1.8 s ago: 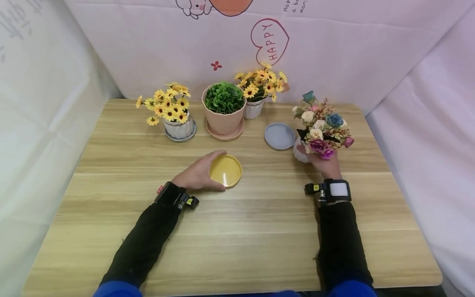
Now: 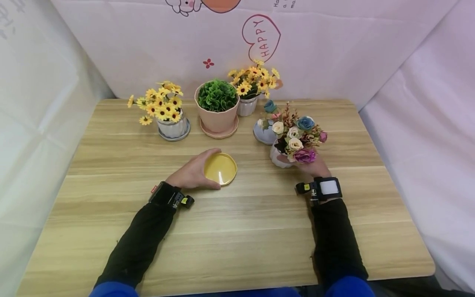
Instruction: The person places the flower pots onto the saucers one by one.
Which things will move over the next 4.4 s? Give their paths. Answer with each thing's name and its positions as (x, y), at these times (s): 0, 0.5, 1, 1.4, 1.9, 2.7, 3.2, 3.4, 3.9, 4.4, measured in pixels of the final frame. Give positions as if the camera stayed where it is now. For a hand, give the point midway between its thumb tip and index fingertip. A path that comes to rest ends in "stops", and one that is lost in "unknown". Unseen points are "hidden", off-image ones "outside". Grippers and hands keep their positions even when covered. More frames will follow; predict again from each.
white pot of multicolored roses: (291, 140) (280, 144) (268, 148) (262, 150) (257, 152) (245, 147) (223, 151) (217, 152) stops
yellow saucer: (220, 168) (222, 169) (221, 169) (221, 168) (221, 168) (219, 170) (220, 177) (219, 179) hidden hidden
right hand: (291, 144) (286, 151) (276, 157) (270, 159) (269, 163) (250, 154) (233, 159) (227, 162) stops

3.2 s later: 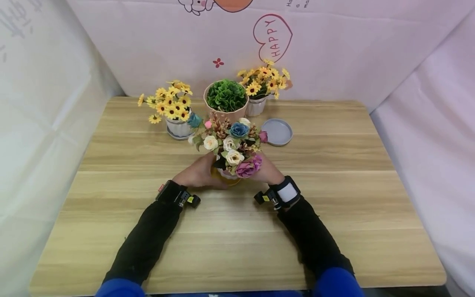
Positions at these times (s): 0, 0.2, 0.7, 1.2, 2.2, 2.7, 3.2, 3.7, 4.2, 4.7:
white pot of multicolored roses: (231, 151) (225, 152) (224, 154) (224, 154) (225, 156) (225, 157) (225, 157) (225, 156) (219, 156) (206, 152)
left hand: (232, 170) (231, 170) (229, 170) (229, 171) (229, 171) (227, 167) (228, 169) (229, 172) (225, 179) (212, 176)

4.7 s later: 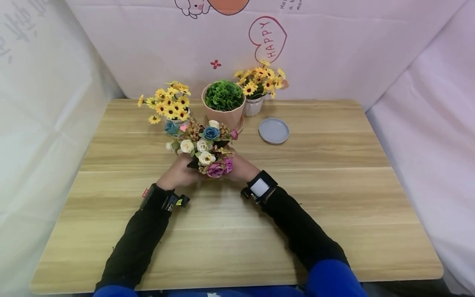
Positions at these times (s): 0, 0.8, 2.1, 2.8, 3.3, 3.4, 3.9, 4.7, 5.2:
white pot of multicolored roses: (204, 150) (187, 143) (179, 131) (176, 122) stops
yellow saucer: hidden hidden (186, 154) (182, 147) (181, 144) stops
left hand: (211, 173) (200, 153) (189, 140) (187, 131) (187, 129) (188, 129) (186, 134) (180, 146) (191, 156)
right hand: (217, 160) (199, 155) (188, 141) (186, 134) (187, 135) (186, 134) (183, 134) (197, 139) (207, 149)

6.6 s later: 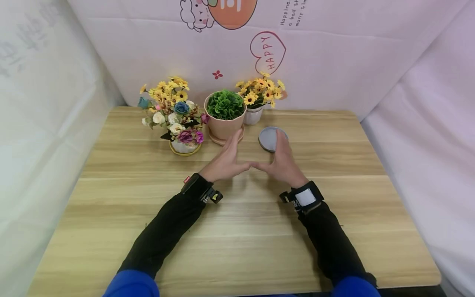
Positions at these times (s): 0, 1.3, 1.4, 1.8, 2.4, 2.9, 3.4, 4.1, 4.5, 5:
blue-gray saucer: (272, 139) (272, 139) (272, 139) (272, 137) (271, 141) (265, 152) (256, 169) (245, 190) (241, 194) (241, 195)
left hand: (250, 145) (253, 110) (253, 107) (255, 101) (258, 102) (259, 101) (259, 101) (259, 102) (261, 102) (259, 105)
right hand: (269, 145) (277, 137) (277, 137) (276, 139) (275, 143) (269, 154) (259, 172) (247, 193) (243, 197) (243, 198)

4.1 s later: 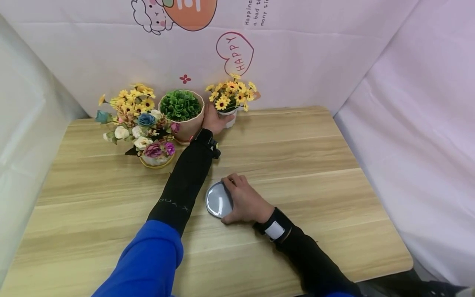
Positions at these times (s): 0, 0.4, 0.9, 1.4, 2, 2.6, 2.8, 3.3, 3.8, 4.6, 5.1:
white pot of yellow daisies: (230, 101) (230, 101) (230, 105) (231, 110) (230, 119) (226, 128) (224, 131) (217, 140) (210, 147) (198, 161) (191, 169)
left hand: (231, 103) (233, 104) (232, 107) (231, 114) (229, 122) (226, 131) (224, 135) (217, 145) (212, 152) (203, 167) (194, 174)

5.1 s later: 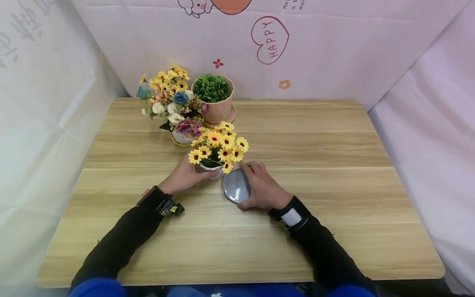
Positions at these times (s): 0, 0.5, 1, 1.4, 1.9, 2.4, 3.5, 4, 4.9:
blue-gray saucer: (238, 186) (239, 186) (238, 186) (238, 186) (240, 189) (240, 196) stops
white pot of yellow daisies: (217, 151) (216, 151) (217, 150) (217, 149) (231, 158) (247, 167) (251, 174) (249, 175) (247, 176)
left hand: (219, 157) (223, 158) (223, 157) (223, 157) (237, 164) (250, 172) (255, 178) (247, 178) (243, 185)
right hand: (243, 185) (244, 185) (244, 185) (244, 186) (242, 184) (246, 188) (252, 187) (249, 189) (245, 187)

